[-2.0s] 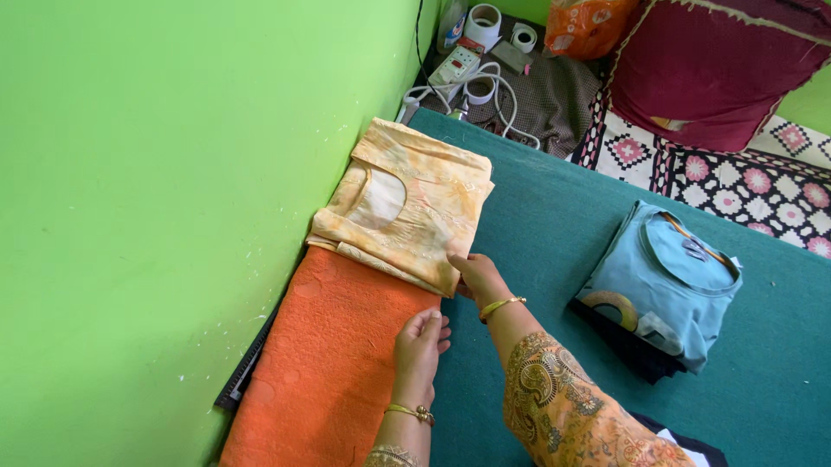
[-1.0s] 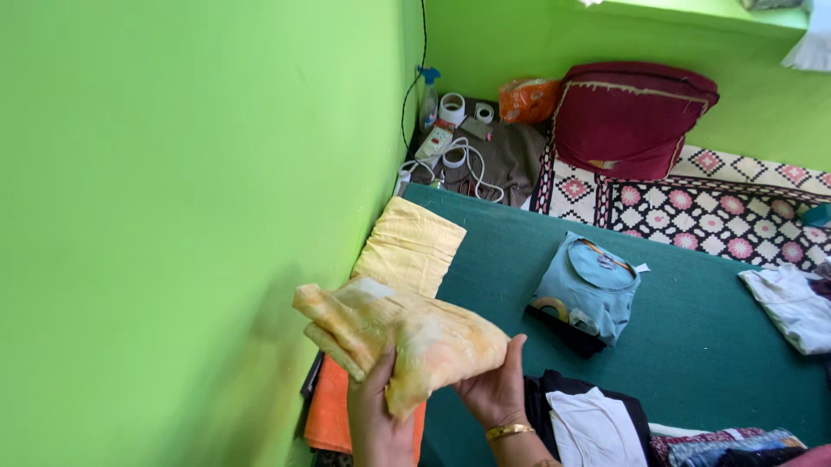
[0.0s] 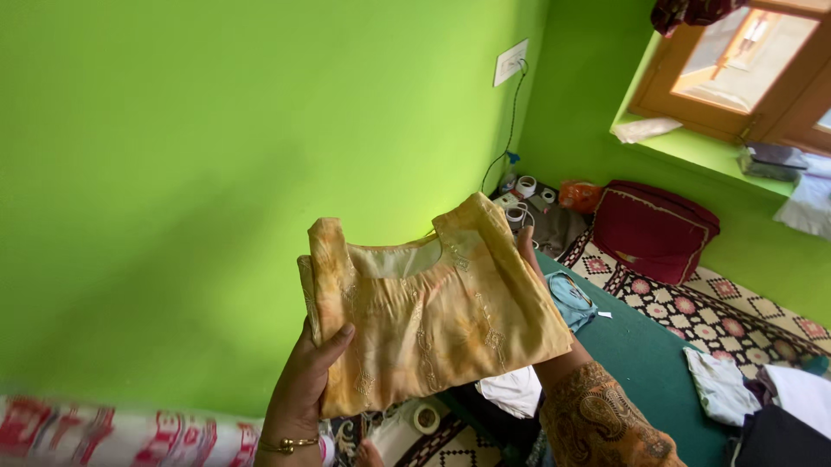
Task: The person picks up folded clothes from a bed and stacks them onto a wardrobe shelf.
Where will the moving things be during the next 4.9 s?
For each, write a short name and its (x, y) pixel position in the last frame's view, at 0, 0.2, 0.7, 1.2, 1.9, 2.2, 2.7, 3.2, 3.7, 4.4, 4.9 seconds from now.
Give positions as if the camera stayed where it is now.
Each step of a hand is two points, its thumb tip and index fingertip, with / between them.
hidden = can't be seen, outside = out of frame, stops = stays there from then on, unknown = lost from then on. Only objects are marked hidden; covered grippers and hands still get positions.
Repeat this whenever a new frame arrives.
yellow-orange patterned top: (428, 318) (418, 422) outside outside outside outside outside outside outside outside outside
left hand: (347, 327)/(337, 293) (316, 413)/(313, 371) outside outside outside outside outside outside outside outside outside
right hand: (532, 232)/(486, 225) (500, 282)/(450, 272) outside outside outside outside outside outside outside outside outside

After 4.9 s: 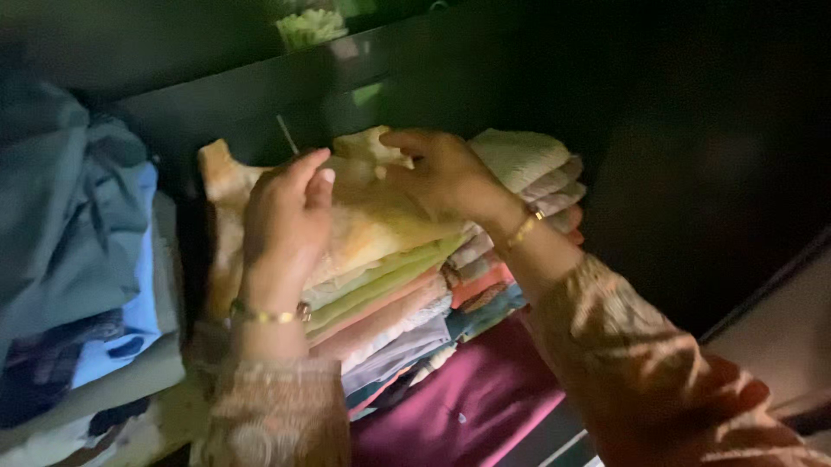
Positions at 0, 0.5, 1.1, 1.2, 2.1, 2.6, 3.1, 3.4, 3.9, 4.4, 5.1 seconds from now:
left hand: (325, 175)/(321, 154) (501, 324)/(507, 298) outside outside outside outside outside outside outside outside outside
right hand: (383, 176)/(386, 144) (643, 363)/(621, 319) outside unknown

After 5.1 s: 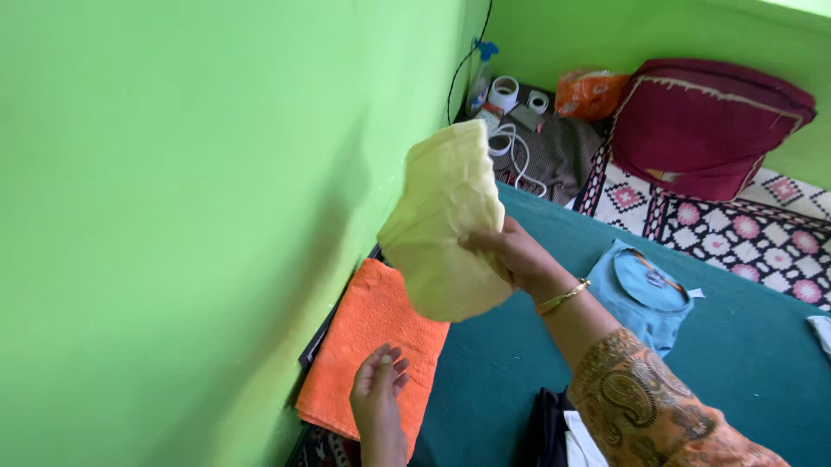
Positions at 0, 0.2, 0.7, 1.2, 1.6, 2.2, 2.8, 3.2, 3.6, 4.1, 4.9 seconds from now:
plain pale yellow folded cloth: (444, 223) (436, 262) outside hidden hidden hidden hidden hidden hidden hidden hidden
left hand: (388, 356)/(392, 343) (336, 361)/(354, 347) outside unknown
right hand: (465, 237)/(459, 219) (491, 267)/(463, 223) outside/(509, 391) unknown

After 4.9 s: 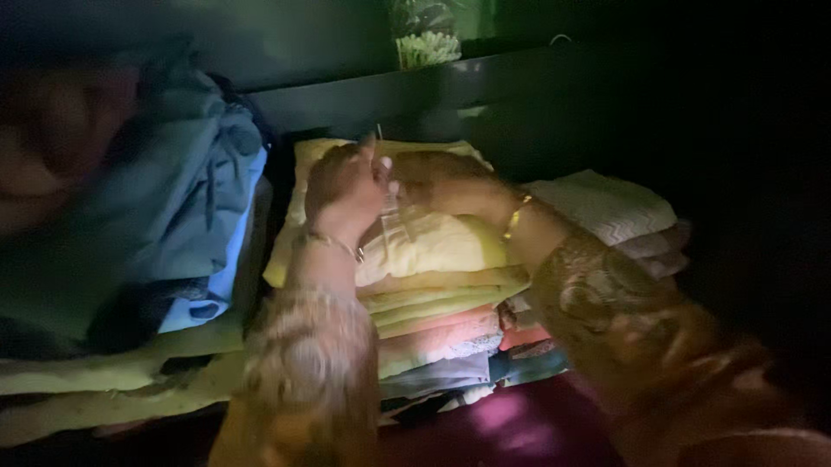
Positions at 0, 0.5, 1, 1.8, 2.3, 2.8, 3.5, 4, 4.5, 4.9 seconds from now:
plain pale yellow folded cloth: (403, 227) (408, 217) (395, 211) hidden hidden hidden hidden hidden hidden hidden
left hand: (377, 168)/(372, 138) (393, 192)/(363, 178) (412, 260)/(413, 241) unknown
right hand: (398, 193)/(388, 167) (396, 203)/(408, 172) (517, 225)/(513, 206) unknown

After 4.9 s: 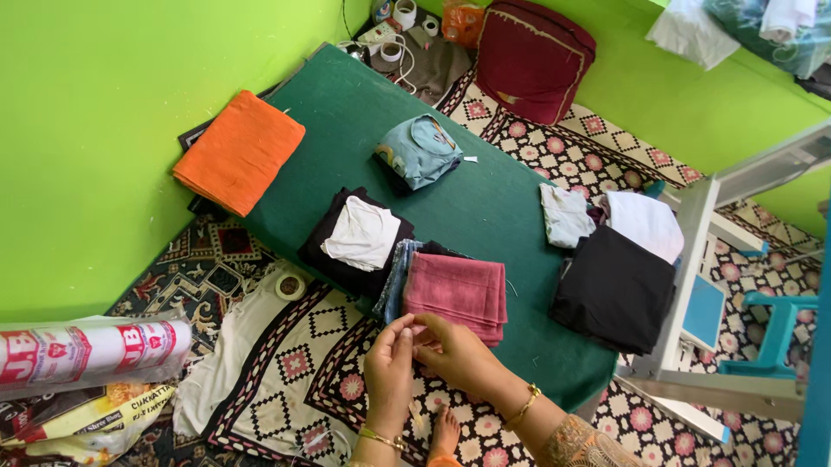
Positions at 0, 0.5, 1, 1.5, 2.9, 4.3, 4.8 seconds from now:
white folded undershirt: (361, 233) (361, 233) (369, 219) (363, 213) outside outside hidden
left hand: (408, 331)/(415, 319) (365, 283)/(368, 278) (368, 263)/(367, 265) (353, 244)/(366, 250) outside outside unknown
right hand: (414, 348)/(411, 322) (387, 268)/(391, 257) (396, 243)/(415, 244) (379, 236)/(383, 230) outside outside unknown

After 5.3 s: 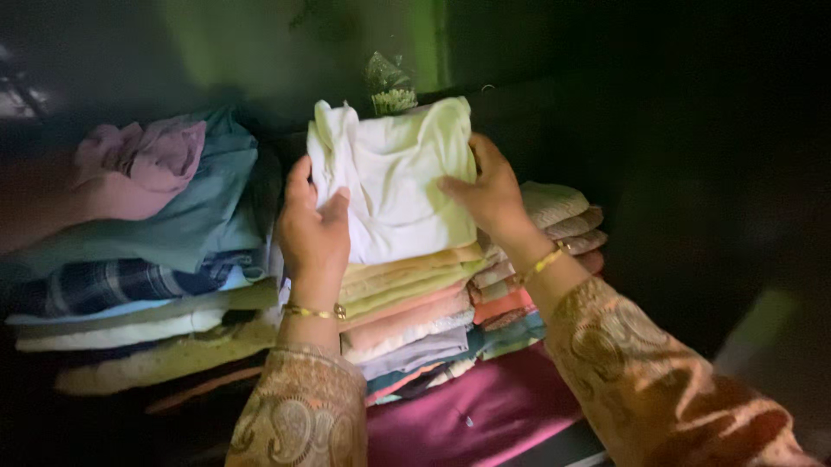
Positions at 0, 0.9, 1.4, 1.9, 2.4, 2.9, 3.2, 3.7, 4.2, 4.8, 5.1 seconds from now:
white folded undershirt: (392, 182) (372, 207) (358, 230) hidden hidden hidden hidden hidden hidden hidden hidden
left hand: (347, 193)/(311, 160) (331, 233)/(334, 213) (541, 391)/(546, 369) outside unknown
right hand: (442, 184)/(456, 143) (429, 194)/(438, 176) (550, 375)/(549, 350) outside unknown

